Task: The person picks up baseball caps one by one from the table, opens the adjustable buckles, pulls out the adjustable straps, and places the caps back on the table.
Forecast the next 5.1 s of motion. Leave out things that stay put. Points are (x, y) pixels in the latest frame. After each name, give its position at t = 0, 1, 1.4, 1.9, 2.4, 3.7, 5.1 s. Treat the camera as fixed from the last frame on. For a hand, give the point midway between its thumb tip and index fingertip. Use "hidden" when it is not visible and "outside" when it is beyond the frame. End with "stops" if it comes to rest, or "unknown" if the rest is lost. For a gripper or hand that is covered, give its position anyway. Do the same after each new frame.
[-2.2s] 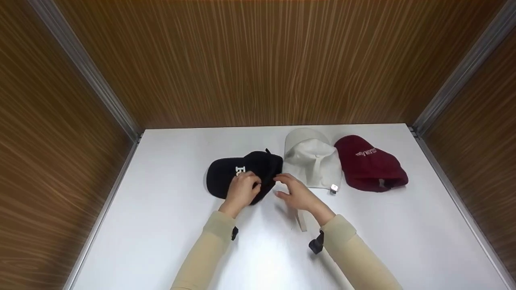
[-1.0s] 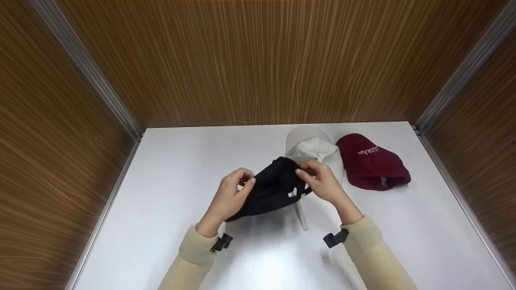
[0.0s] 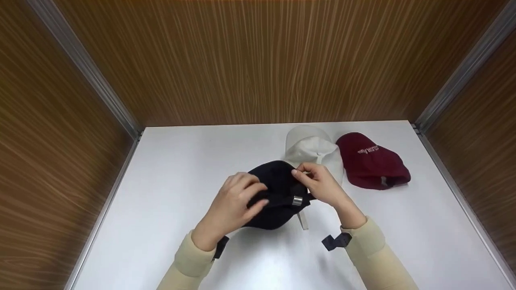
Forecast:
black baseball cap with white R: (273, 194) (265, 197) (262, 210) (262, 215) (261, 218) (265, 221) (278, 218)
left hand: (271, 192) (260, 180) (259, 177) (260, 179) (258, 181) (266, 192) (281, 176)
right hand: (299, 174) (301, 175) (294, 195) (298, 195) (299, 189) (291, 181) (294, 171)

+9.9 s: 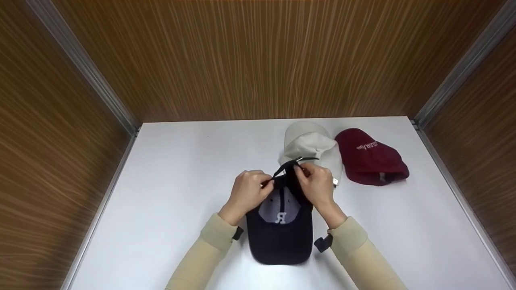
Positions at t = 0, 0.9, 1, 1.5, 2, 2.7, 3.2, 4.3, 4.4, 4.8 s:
black baseball cap with white R: (281, 216) (277, 215) (277, 215) (275, 217) (274, 214) (272, 214) (272, 213) (270, 211) (269, 210) (268, 201)
left hand: (276, 180) (256, 170) (256, 170) (253, 171) (252, 166) (256, 179) (251, 174) (251, 168) (251, 166) (253, 161)
right hand: (301, 167) (305, 168) (305, 168) (300, 169) (299, 168) (298, 173) (301, 195) (303, 218) (303, 217) (301, 212)

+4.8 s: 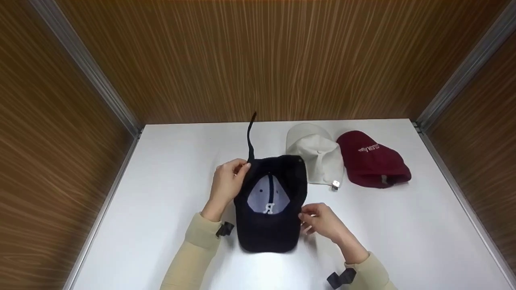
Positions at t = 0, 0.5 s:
black baseball cap with white R: (269, 203) (272, 177)
right hand: (303, 214) (304, 188)

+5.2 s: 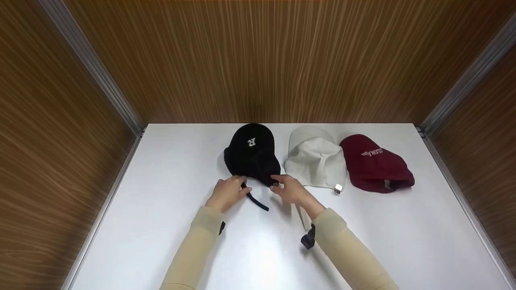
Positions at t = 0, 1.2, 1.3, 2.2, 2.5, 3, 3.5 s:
burgundy baseball cap: (377, 164) (377, 164) (377, 164) (375, 165) (376, 167) (376, 181) (378, 198)
left hand: (253, 182) (284, 190) (289, 191) (315, 196) (323, 196) (340, 194) (354, 192)
right hand: (275, 180) (343, 173) (352, 171) (393, 175) (394, 174) (395, 176) (399, 181)

